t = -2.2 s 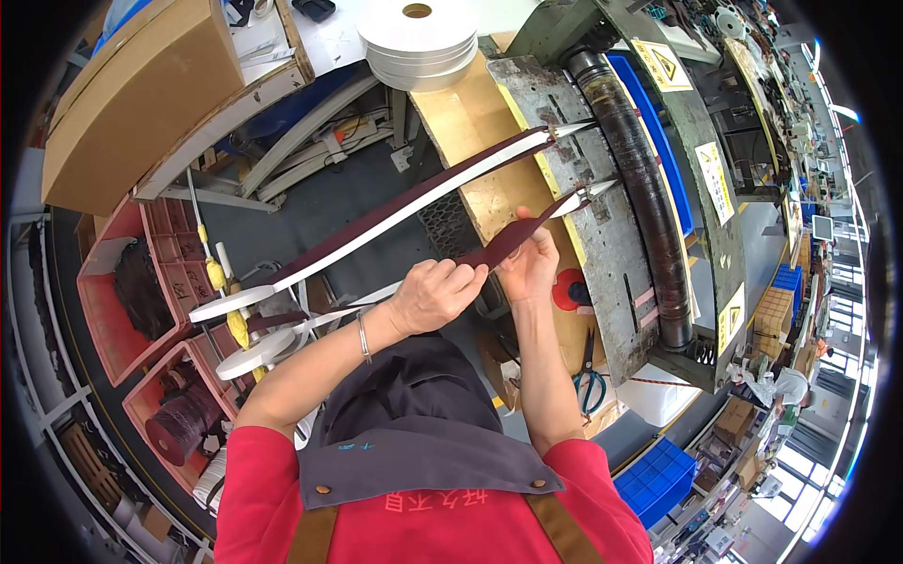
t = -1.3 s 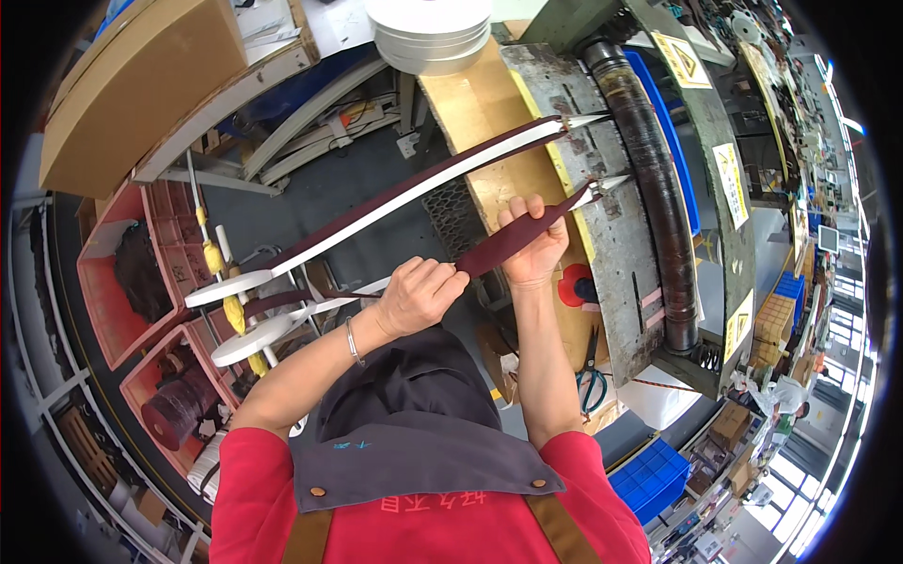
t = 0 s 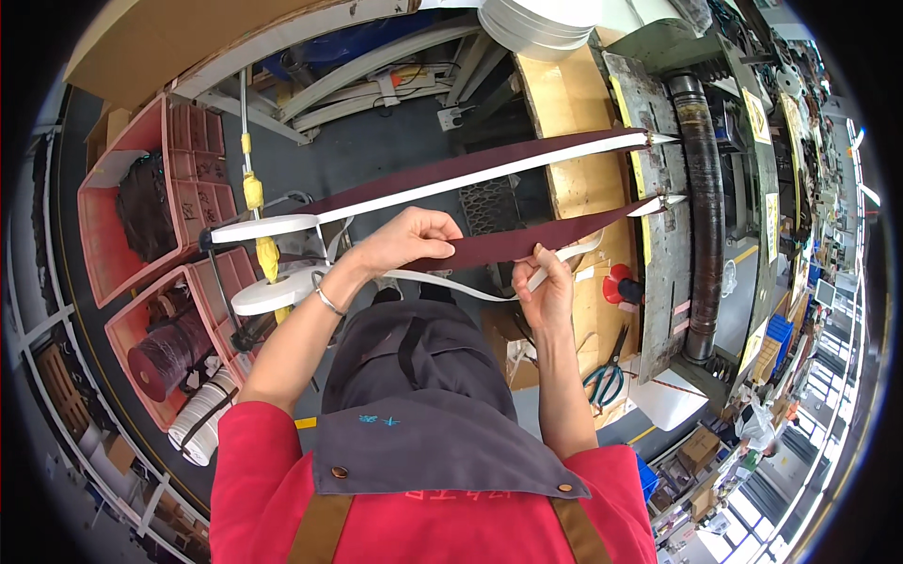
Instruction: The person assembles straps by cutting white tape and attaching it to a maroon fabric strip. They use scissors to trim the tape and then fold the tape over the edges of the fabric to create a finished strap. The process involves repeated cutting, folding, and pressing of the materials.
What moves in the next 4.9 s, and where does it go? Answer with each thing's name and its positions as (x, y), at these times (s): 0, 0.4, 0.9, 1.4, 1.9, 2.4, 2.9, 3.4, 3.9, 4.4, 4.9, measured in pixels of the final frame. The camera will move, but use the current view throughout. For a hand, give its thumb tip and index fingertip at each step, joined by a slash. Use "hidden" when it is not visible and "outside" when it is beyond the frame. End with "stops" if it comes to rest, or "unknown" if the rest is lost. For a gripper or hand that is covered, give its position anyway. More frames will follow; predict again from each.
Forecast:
wide maroon fabric strip: (501, 247) (486, 246) (474, 245) (459, 237) (467, 242) (505, 214) (485, 202) (485, 198) (492, 200) (491, 201) (572, 201)
white tape strip: (494, 298) (485, 294) (485, 286) (467, 299) (476, 294) (513, 289) (542, 228) stops
left hand: (452, 253)/(458, 248) (433, 246)/(454, 225) (402, 249)/(417, 236) (393, 251)/(403, 236) (399, 240)/(406, 233) (389, 241)/(402, 226) (407, 215)/(415, 199) (393, 239)/(397, 219) (396, 245)/(399, 223) (392, 250)/(393, 229) (544, 219)/(549, 208)
right hand: (543, 245)/(535, 257) (550, 239)/(532, 245) (559, 235)/(546, 239) (532, 230)/(521, 236) (542, 234)/(533, 244) (552, 278)/(528, 258) (670, 245)/(675, 238) (719, 184)/(720, 185) (717, 181)/(720, 182) (731, 176)/(729, 175) (642, 205)/(654, 191)

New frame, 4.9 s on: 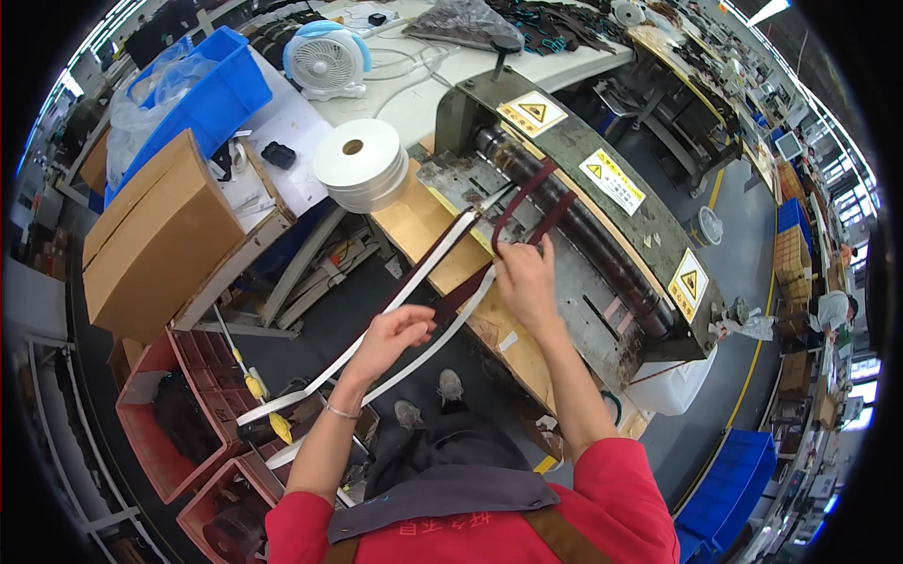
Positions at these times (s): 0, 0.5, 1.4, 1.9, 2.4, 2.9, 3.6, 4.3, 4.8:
narrow folded maroon strap: (499, 237) (486, 257) (471, 251) (485, 246) (482, 253) (464, 253) (456, 245) (451, 262) (444, 269)
left hand: (425, 326)/(431, 315) (492, 259)/(489, 257) (467, 258)/(469, 242) (442, 234)/(462, 228) (436, 225)/(452, 225) (399, 235)/(434, 225) (379, 234)/(419, 229) (392, 243)/(423, 238) (388, 243)/(413, 244)
right hand: (500, 263)/(500, 247) (507, 289)/(514, 273) (503, 241)/(495, 239) (537, 244)/(514, 236) (558, 259)/(544, 256) (562, 249)/(544, 235) (565, 237)/(543, 235) (530, 249)/(493, 252) (524, 269)/(502, 275)

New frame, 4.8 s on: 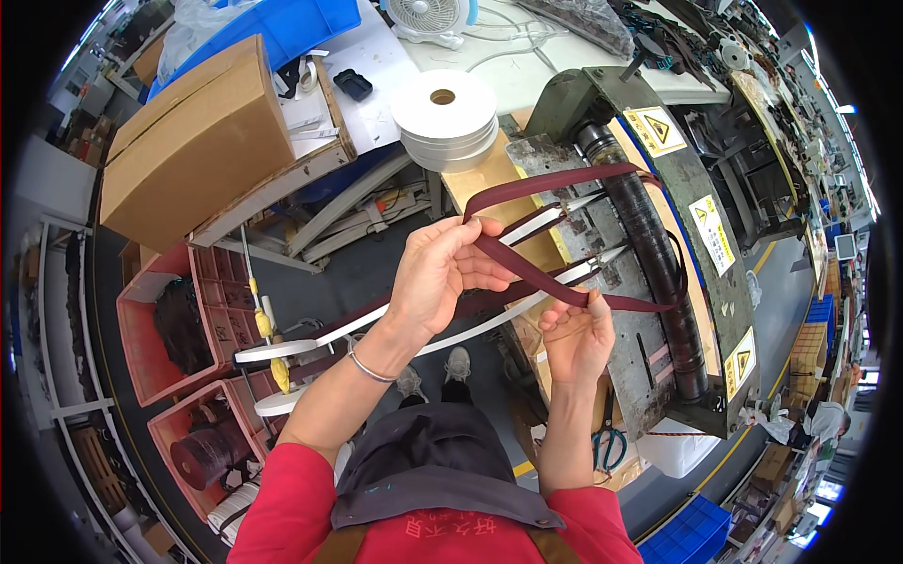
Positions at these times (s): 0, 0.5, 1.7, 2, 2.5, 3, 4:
narrow folded maroon strap: (522, 268) (514, 271) (500, 293) (469, 294) (540, 268) (556, 268) (488, 364)
left hand: (472, 221)/(498, 230) (462, 221)/(491, 231) (418, 223)/(429, 233) (423, 225)/(416, 200) (514, 271)/(509, 276) (508, 275)/(498, 288) (493, 265)/(498, 269)
right hand: (600, 292)/(578, 292) (591, 292)/(567, 293) (570, 296)/(534, 297) (534, 292)/(510, 285) (521, 285)/(508, 286) (623, 244)/(613, 248) (549, 333)/(519, 336)

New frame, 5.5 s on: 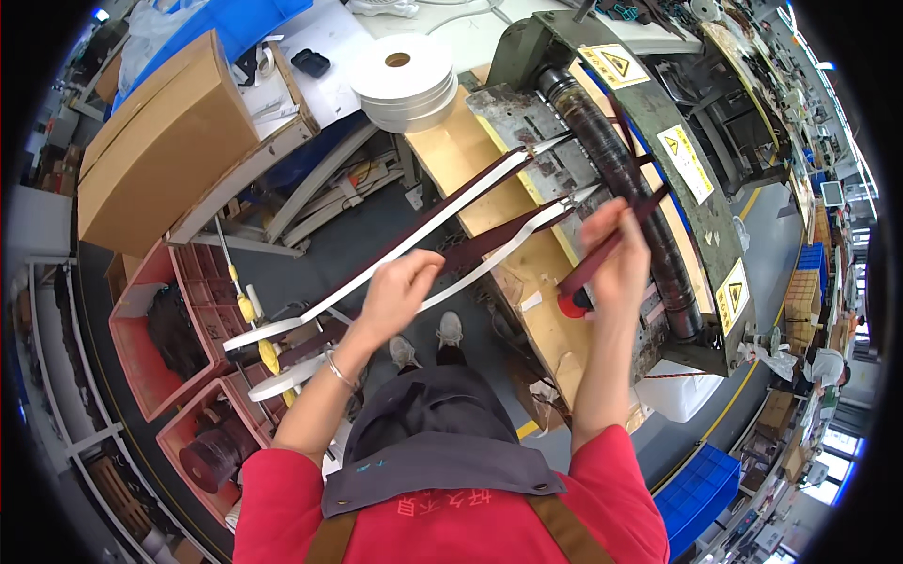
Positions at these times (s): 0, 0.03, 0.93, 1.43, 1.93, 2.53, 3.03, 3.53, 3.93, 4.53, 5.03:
wide maroon fabric strip: (470, 251) (463, 252) (462, 261) (460, 267) (459, 269) (459, 272) (458, 268) (464, 247) (464, 247) (464, 247) (476, 259)
white tape strip: (468, 278) (468, 278) (468, 278) (477, 277) (475, 297) (465, 305) (499, 330) (514, 328) (493, 326) (489, 306) (469, 306)
narrow folded maroon strap: (590, 265) (602, 254) (643, 162) stops
left hand: (446, 280)/(451, 267) (433, 273)/(438, 263) (433, 272)/(430, 272) (413, 292)/(415, 289) (416, 294)/(412, 296) (413, 297)/(411, 298) (418, 302)/(420, 292) (454, 291)/(455, 288) (505, 294)/(511, 300) (453, 285)/(452, 287) (444, 289)/(440, 287)
right hand: (622, 216)/(609, 212) (640, 207)/(629, 201) (666, 166)/(671, 165) (502, 263)/(498, 253) (502, 278)/(488, 276) (480, 293)/(473, 280) (512, 308)/(492, 328) (526, 306)/(509, 370) (488, 324)/(453, 357) (491, 303)/(490, 299) (468, 304)/(466, 298)

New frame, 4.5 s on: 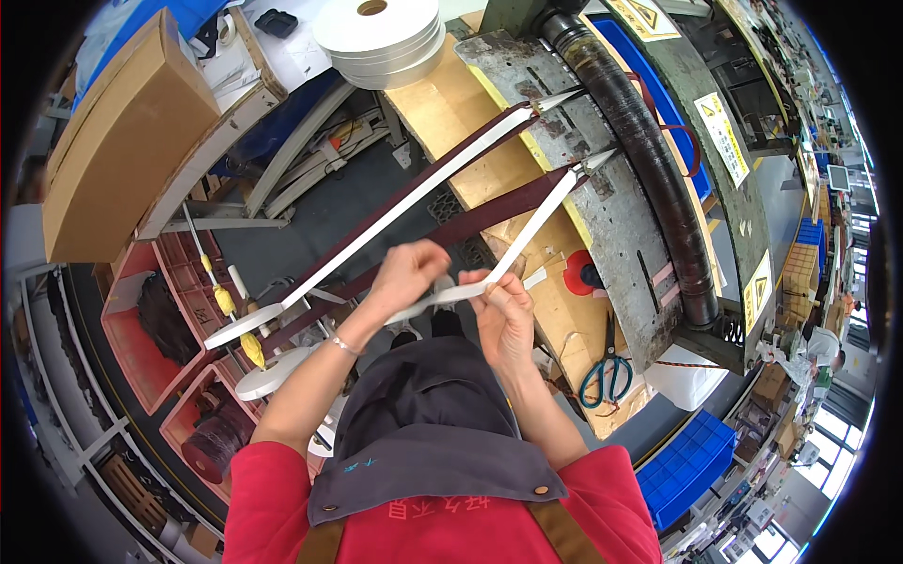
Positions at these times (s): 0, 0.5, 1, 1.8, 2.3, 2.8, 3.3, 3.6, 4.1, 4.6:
wide maroon fabric strip: (463, 226) (474, 243) (474, 244) (474, 243) (414, 269) (316, 334) (338, 334) (349, 328) (327, 322) (333, 314)
white tape strip: (488, 282) (465, 282) (432, 285) (433, 282) (465, 307) (464, 311) (384, 293) stops
left hand: (447, 262)/(446, 262) (437, 265)/(432, 263) (428, 281)/(426, 285) (419, 281)/(413, 285) (398, 292)/(403, 290) (356, 328)/(370, 316) (391, 317)/(388, 310) (368, 333)/(369, 328) (340, 309)/(361, 309) (343, 294)/(349, 290)
right hand: (492, 286)/(489, 281) (465, 287)/(462, 281) (443, 279)/(433, 290) (437, 284)/(432, 293) (458, 320)/(450, 316) (461, 301)/(458, 303) (410, 307)/(405, 295) (419, 293)/(416, 286) (431, 269)/(431, 264) (446, 279)/(443, 264)

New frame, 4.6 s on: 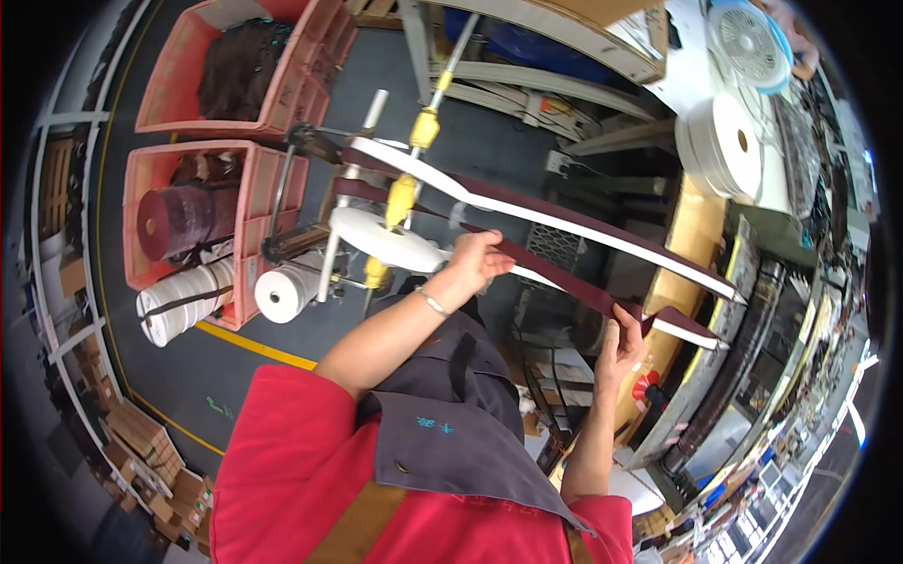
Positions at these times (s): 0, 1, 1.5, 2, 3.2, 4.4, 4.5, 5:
wide maroon fabric strip: (550, 272) (572, 261) (607, 279) (583, 253) (571, 255) (602, 260) stops
left hand: (496, 234)/(500, 235) (480, 228)/(505, 208) (563, 275)/(565, 269) (563, 242)/(557, 252) (531, 235)/(530, 232) (535, 235)/(537, 233) (539, 231)/(547, 229) (552, 235)/(562, 233)
right hand: (611, 322)/(615, 310) (675, 316)/(685, 278) (684, 292)/(687, 256) (630, 285)/(614, 284) (655, 284)/(644, 280) (723, 306)/(717, 304) (729, 304)/(722, 303) (735, 303)/(729, 303)

